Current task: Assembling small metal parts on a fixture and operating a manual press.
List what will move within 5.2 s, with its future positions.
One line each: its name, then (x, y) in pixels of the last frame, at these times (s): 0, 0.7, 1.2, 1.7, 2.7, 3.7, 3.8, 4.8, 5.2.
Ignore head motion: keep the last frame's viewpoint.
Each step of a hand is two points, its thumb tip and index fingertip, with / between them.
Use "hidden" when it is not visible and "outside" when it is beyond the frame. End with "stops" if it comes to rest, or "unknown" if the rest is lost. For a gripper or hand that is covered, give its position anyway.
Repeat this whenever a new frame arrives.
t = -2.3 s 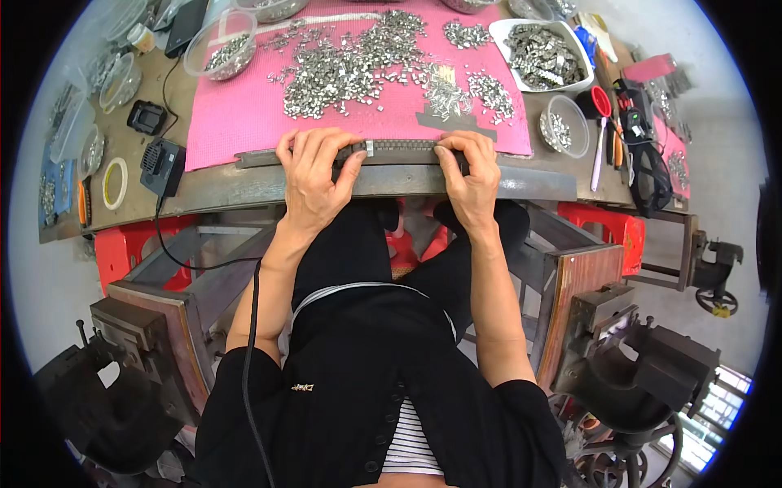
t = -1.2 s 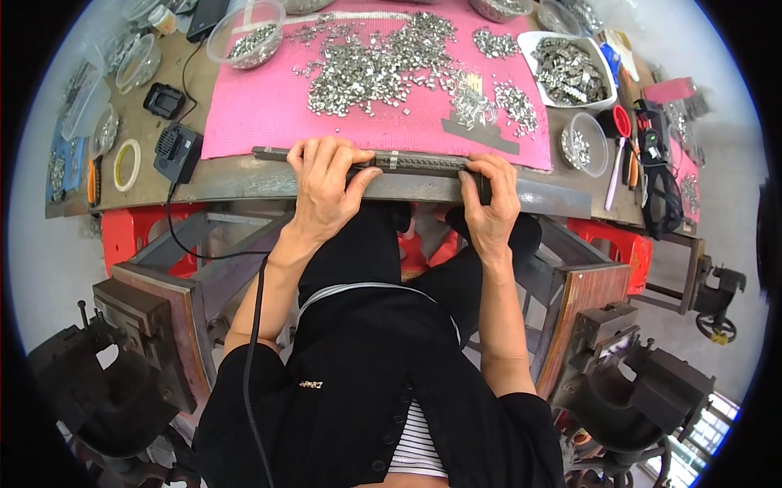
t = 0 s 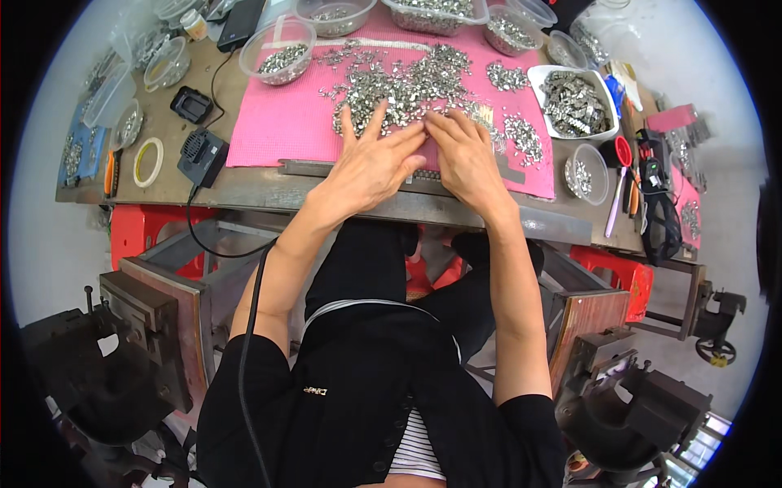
left hand: (417, 156)/(418, 127) (407, 154)/(412, 149) (396, 141)/(401, 137) (407, 142)/(409, 135) (396, 134)/(395, 127) (396, 132)/(391, 130) (396, 132)/(391, 130) (411, 173)/(412, 165) (416, 171)/(416, 165)
right hand: (443, 145)/(430, 122) (451, 165)/(454, 157) (452, 160)/(456, 155) (432, 151)/(444, 148) (437, 155)/(438, 145) (427, 131)/(428, 125) (426, 130)/(428, 124) (440, 150)/(440, 146) (429, 127)/(432, 124)

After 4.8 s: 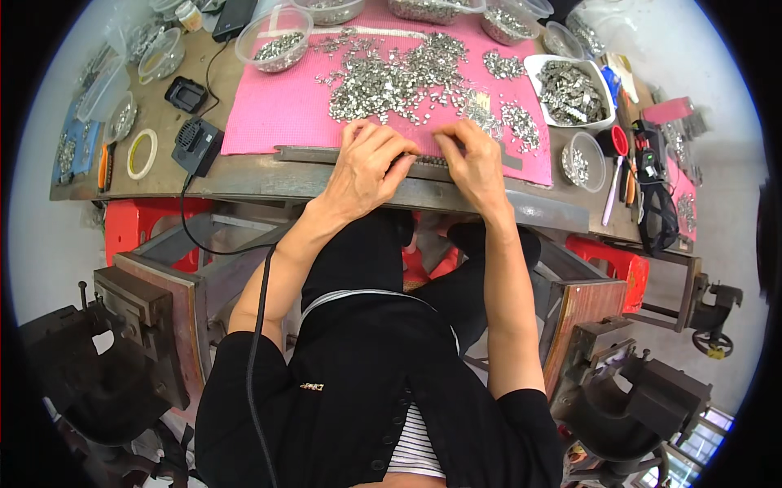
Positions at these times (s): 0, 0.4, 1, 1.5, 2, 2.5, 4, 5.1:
left hand: (410, 159)/(411, 151) (414, 158)/(415, 151) (424, 161)/(422, 153) (426, 128)/(430, 101) (414, 152)/(424, 136) (434, 131)/(425, 122) (437, 161)/(436, 151) (437, 112)/(439, 106)
right hand: (439, 136)/(438, 132) (428, 114)/(430, 112) (441, 163)/(442, 155) (458, 114)/(459, 93) (463, 150)/(453, 133) (446, 126)/(451, 121) (457, 162)/(462, 156) (455, 123)/(460, 118)

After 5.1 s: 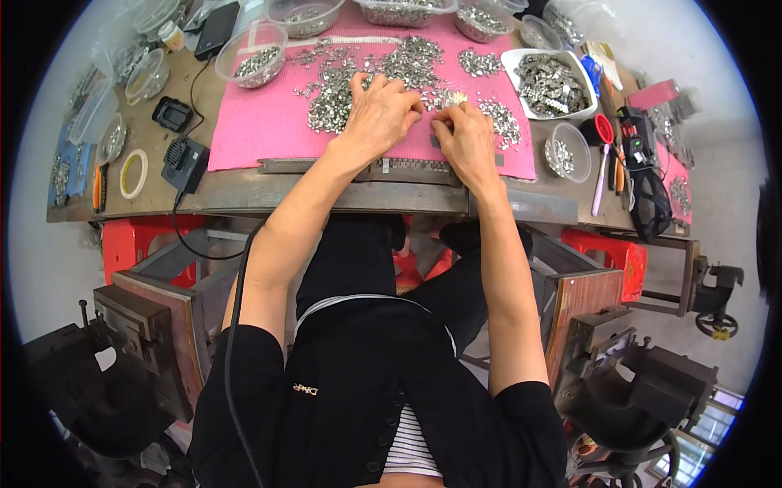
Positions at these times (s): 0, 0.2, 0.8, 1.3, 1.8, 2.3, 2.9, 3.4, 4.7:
dark slotted metal fixture: (409, 170) (409, 170) (409, 170) (409, 170) (409, 170) (415, 171) (426, 172) (435, 177) (422, 176)
long dark metal slide bar: (301, 166) (301, 166) (301, 166) (301, 166) (301, 166) (301, 166) (371, 185) (414, 174) hidden
left hand: (414, 114)/(416, 109) (412, 113)/(411, 108) (406, 113)/(404, 106) (434, 167)/(429, 156) (427, 162)/(428, 149) (310, 172)/(296, 151) (381, 198)/(381, 166) (415, 184)/(422, 161) (412, 189)/(420, 167)
right hand: (433, 124)/(438, 119) (439, 127)/(444, 124) (446, 165)/(449, 161) (452, 164)/(452, 159) (445, 164)/(449, 158) (466, 165)/(470, 158) (469, 166)/(474, 156) (465, 186)/(466, 178) (482, 78)/(489, 79)

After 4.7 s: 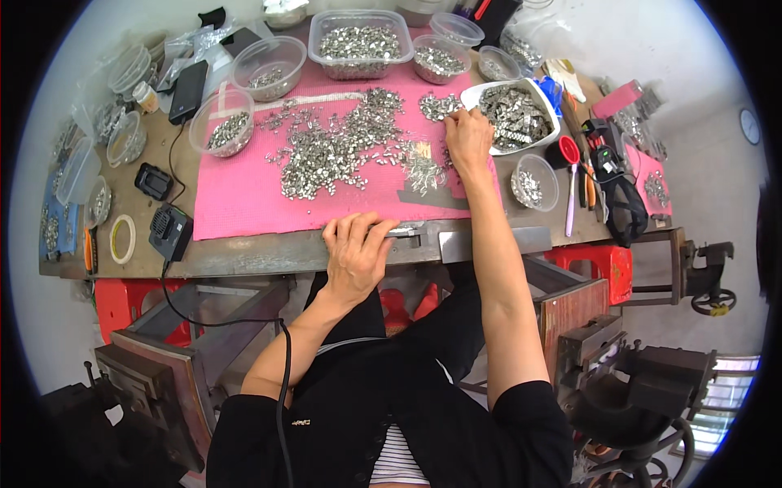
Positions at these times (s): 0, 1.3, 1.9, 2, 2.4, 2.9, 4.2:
dark slotted metal fixture: (393, 233) (389, 231) (387, 234) (376, 233) stops
left hand: (387, 241)/(393, 221) (385, 234)/(385, 211) (385, 220)/(384, 199) (380, 191)/(379, 172) (394, 124)/(395, 111) (387, 135)/(384, 129) (380, 193)/(377, 189)
right hand: (446, 119)/(453, 118) (420, 220)/(419, 213) (419, 236)/(418, 226) (426, 214)/(424, 207) (410, 129)/(412, 127) (403, 190)/(409, 186) (415, 220)/(417, 216)

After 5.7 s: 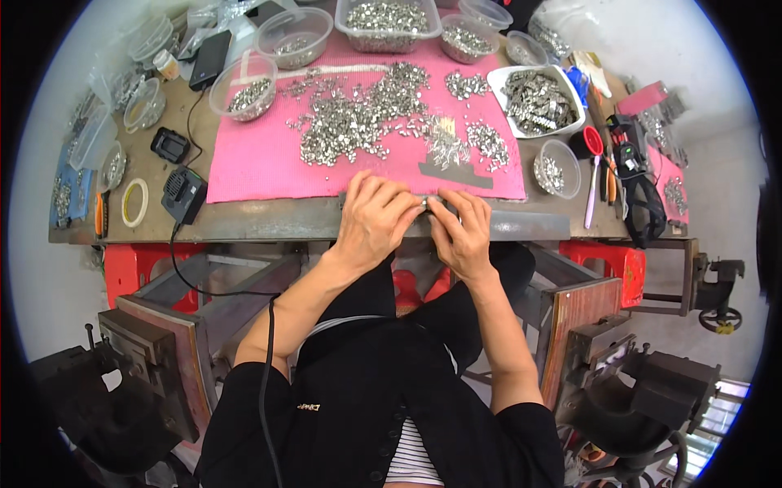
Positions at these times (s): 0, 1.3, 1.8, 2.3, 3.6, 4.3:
left hand: (415, 209)/(414, 198) (414, 206)/(414, 184) (412, 208)/(411, 178) (406, 208)/(409, 174) (436, 159)/(433, 153) (425, 158)/(424, 153)
right hand: (436, 214)/(433, 198) (433, 182)/(437, 176) (433, 195)/(436, 188) (422, 196)/(424, 191) (465, 177)/(462, 170) (464, 180)/(461, 172)

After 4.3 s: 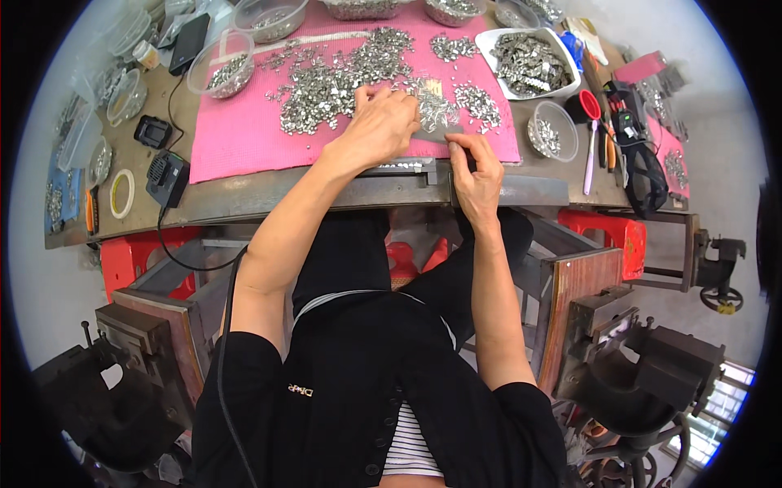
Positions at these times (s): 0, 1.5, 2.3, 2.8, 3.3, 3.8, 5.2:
left hand: (412, 124)/(410, 119) (419, 127)/(417, 123) (385, 160)/(384, 153) (391, 161)/(391, 156) (396, 163)/(392, 158) (398, 169)/(398, 163) (396, 174)/(397, 151)
right hand: (453, 145)/(450, 137) (456, 137)/(455, 130) (420, 160)/(425, 156) (416, 163)/(417, 158) (433, 160)/(431, 152) (440, 150)/(438, 140) (429, 139)/(432, 132)

